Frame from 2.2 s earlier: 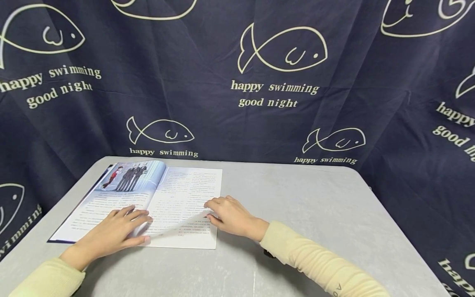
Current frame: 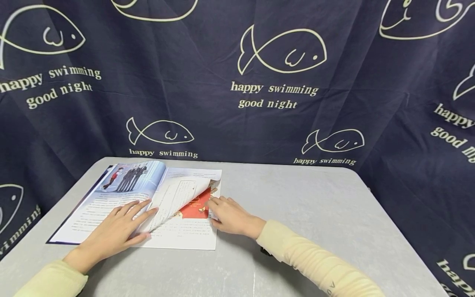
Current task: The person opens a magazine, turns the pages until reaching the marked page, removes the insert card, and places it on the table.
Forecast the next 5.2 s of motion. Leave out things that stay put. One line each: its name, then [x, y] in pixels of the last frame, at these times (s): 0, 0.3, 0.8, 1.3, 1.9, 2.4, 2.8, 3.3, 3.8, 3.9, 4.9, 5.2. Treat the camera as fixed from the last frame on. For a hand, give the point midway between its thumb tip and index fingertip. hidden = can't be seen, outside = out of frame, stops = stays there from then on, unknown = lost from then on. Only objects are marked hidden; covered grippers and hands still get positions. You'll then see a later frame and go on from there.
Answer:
right hand: [213, 214] [215, 211] [215, 205] [214, 200] [213, 196] [211, 193] [210, 191] stops

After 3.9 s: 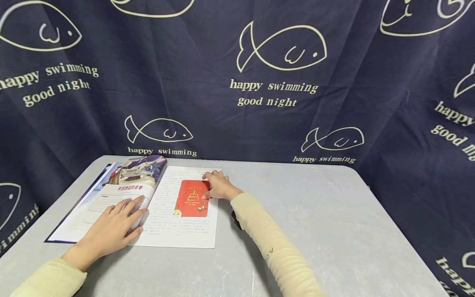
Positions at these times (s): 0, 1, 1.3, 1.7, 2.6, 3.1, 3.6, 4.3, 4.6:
red birthday card: [192, 198] [193, 198] [193, 198] [193, 197] [193, 197] [192, 197] [195, 196] [197, 194] [202, 195]
right hand: [206, 189] [207, 189] [207, 189] [207, 188] [207, 187] [207, 185] [208, 183] [212, 182] [217, 183]

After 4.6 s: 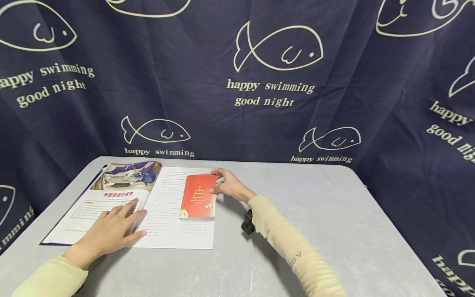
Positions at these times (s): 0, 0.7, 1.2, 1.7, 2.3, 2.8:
red birthday card: [199, 196] [213, 198] [223, 200] [232, 201] [235, 203] hidden
right hand: [214, 183] [228, 186] [238, 187] [247, 188] [249, 189] unknown

